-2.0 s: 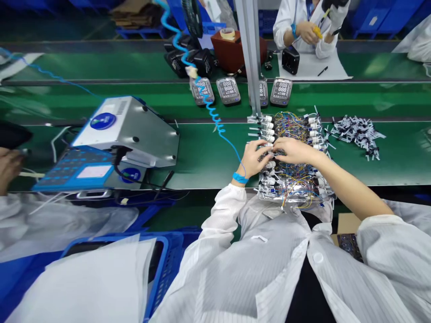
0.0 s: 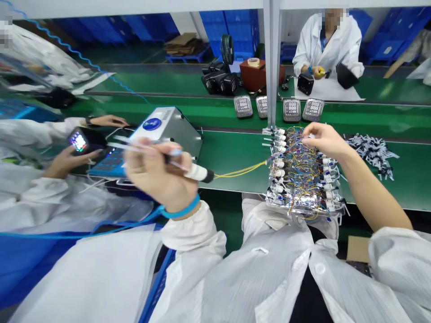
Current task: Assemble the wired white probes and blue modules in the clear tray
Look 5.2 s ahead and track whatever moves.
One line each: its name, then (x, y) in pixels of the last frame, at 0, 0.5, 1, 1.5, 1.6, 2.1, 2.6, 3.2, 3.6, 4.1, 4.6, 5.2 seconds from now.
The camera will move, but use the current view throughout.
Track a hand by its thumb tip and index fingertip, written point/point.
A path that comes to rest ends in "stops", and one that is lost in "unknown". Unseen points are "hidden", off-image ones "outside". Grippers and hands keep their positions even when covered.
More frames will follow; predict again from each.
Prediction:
white wired probe: (196, 172) (284, 190) (281, 194) (282, 195) (282, 195) (288, 196) (289, 197) (291, 191) (304, 154) (282, 150) stops
blue wired module: (306, 136) (307, 186) (289, 187) (289, 188) (290, 188) (296, 188) (298, 189) (308, 181) (327, 137) (290, 136) (281, 147) hidden
left hand: (147, 144)/(158, 142) (281, 184)/(283, 183) (283, 190)/(282, 190) (285, 190)/(285, 190) (285, 189)/(286, 189) (287, 190)/(290, 189) (291, 192)/(294, 191) (276, 180)/(278, 169) (278, 159)/(278, 156) (280, 163)/(282, 164) (268, 158)/(272, 158) (276, 146)/(274, 147)
right hand: (300, 141)/(302, 136) (307, 189)/(299, 189) (290, 190)/(287, 186) (289, 191)/(289, 190) (288, 190)/(288, 190) (293, 191)/(294, 190) (295, 192)/(296, 193) (307, 185)/(308, 183) (324, 138)/(328, 135) (287, 135)/(290, 136) (283, 153)/(278, 153) (282, 160)/(279, 152)

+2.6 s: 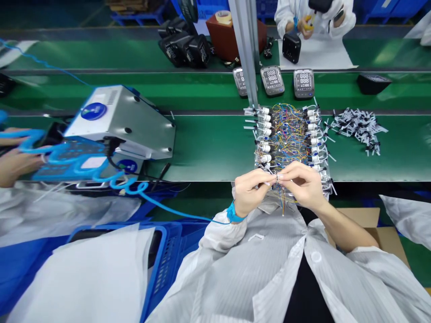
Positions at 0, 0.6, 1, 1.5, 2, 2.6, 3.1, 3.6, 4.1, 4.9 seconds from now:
white wired probe: (272, 187) (270, 184) (280, 136) hidden (248, 128) (255, 130) (262, 132) stops
blue wired module: (281, 178) (290, 169) (310, 113) (271, 115) (265, 129) hidden hidden hidden hidden hidden
white wired probe: (266, 131) (266, 131) (266, 131) hidden hidden (262, 125) (252, 102) (251, 84) (254, 88) (267, 97)
left hand: (274, 180)/(278, 179) (255, 170)/(260, 156) (263, 143)/(263, 140) (265, 147)/(268, 148) (252, 142)/(256, 142) (259, 129)/(258, 129) (236, 78)/(238, 82) (230, 51)/(232, 57) (240, 54)/(239, 59) (255, 67)/(253, 70)
right hand: (278, 181)/(279, 182) (290, 173)/(291, 171) (307, 115)/(312, 111) (268, 114)/(272, 115) (268, 136)/(263, 136) (268, 143)/(264, 135) (281, 132)/(279, 132) (276, 136)/(271, 130) (280, 154)/(279, 157) (280, 151)/(276, 152)

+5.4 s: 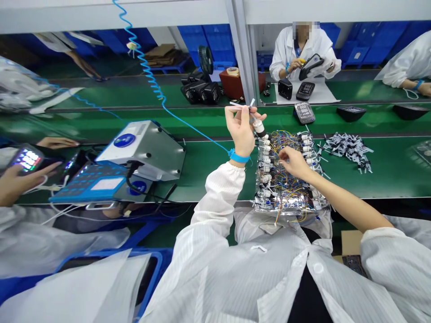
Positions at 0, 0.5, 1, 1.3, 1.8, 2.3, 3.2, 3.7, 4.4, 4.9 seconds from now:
white wired probe: (259, 127) (266, 141) (249, 150) (248, 169) (257, 195) (263, 191) (265, 193) (268, 194) (272, 193) (265, 181)
blue wired module: hidden hidden (280, 140) (300, 138) (278, 181) (272, 181) (272, 180) (276, 179) (282, 182) (271, 170)
left hand: (244, 103)/(244, 109) (281, 131)/(276, 132) (251, 121)/(251, 126) (240, 142)/(245, 150) (268, 182)/(261, 185) (267, 183)/(268, 183) (271, 183)/(275, 182) (275, 184)/(274, 183) (280, 186)/(278, 185) (266, 166)/(264, 171)
right hand: (282, 160)/(280, 158) (280, 124)/(283, 119) (279, 144)/(279, 144) (302, 143)/(303, 136) (280, 188)/(280, 182) (273, 188)/(274, 182) (272, 186)/(272, 184) (277, 186)/(276, 183) (281, 188)/(283, 184) (289, 179)/(276, 178)

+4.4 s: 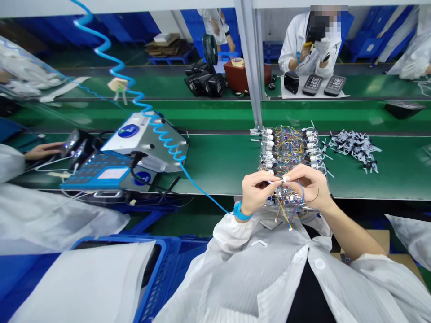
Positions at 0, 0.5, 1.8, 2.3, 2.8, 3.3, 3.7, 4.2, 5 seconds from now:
white wired probe: (275, 189) (268, 177) (270, 150) (270, 150) hidden hidden hidden hidden hidden
blue wired module: (286, 179) (274, 166) hidden hidden hidden hidden hidden hidden hidden
white wired probe: (269, 144) (269, 144) (270, 144) (248, 129) (230, 124) (251, 165) (270, 174) (269, 179) (270, 182)
blue wired module: hidden hidden hidden hidden hidden (290, 135) (283, 160) (280, 166) (283, 169)
left hand: (283, 183)/(281, 182) (269, 162)/(267, 167) (265, 142)/(263, 141) (234, 104)/(238, 110) (188, 91)/(202, 101) (244, 149)/(240, 146) (275, 166)/(277, 165) (275, 169)/(275, 170) (278, 172)/(278, 173)
right hand: (284, 185)/(286, 181) (293, 176)/(280, 174) (288, 145)/(291, 147) (286, 143)/(282, 139) (274, 141)/(274, 141) (289, 132)/(291, 131) (286, 165)/(287, 160) (280, 171)/(280, 170) (283, 174)/(282, 172)

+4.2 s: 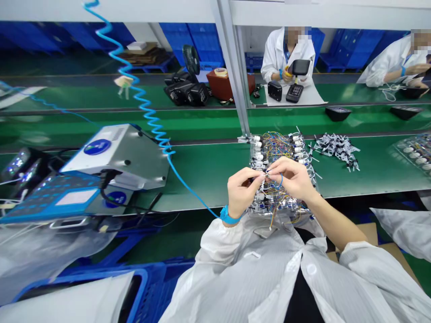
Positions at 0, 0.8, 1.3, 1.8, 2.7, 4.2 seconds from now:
white wired probe: (259, 187) (261, 189) (263, 188) (249, 158) (258, 150) hidden
blue wired module: (269, 172) (272, 176) (274, 174) (254, 143) hidden hidden
white wired probe: (257, 144) (257, 144) (257, 144) (257, 143) (256, 143) (255, 179)
left hand: (264, 176)/(264, 177) (268, 178)/(268, 180) (269, 179)/(271, 178) (247, 142)/(247, 143) (252, 135)/(250, 139) (251, 172)/(252, 173)
right hand: (269, 178)/(269, 177) (273, 180)/(272, 179) (273, 180)/(272, 180) (283, 142)/(282, 155) (276, 134)/(275, 136) (260, 175)/(263, 167)

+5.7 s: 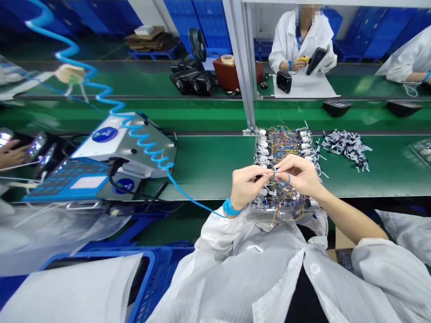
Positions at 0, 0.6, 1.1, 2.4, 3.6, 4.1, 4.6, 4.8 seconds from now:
white wired probe: (265, 184) (259, 158) (262, 135) (263, 138) hidden hidden hidden hidden
blue wired module: (277, 170) (269, 144) (265, 123) hidden hidden hidden hidden hidden
white wired probe: (261, 132) (261, 132) (261, 132) (253, 122) (187, 139) outside (111, 248) (211, 208)
blue wired module: hidden hidden hidden hidden hidden hidden (241, 145) (247, 169)
left hand: (272, 174)/(274, 173) (263, 144)/(263, 145) (262, 125)/(260, 127) (251, 119)/(251, 118) (156, 105)/(157, 109) unknown
right hand: (276, 177)/(277, 174) (277, 148)/(271, 153) (274, 114)/(277, 120) (275, 132)/(272, 127) (240, 157)/(235, 152) (205, 213)/(219, 207) (238, 149)/(243, 145) (247, 173)/(250, 167)

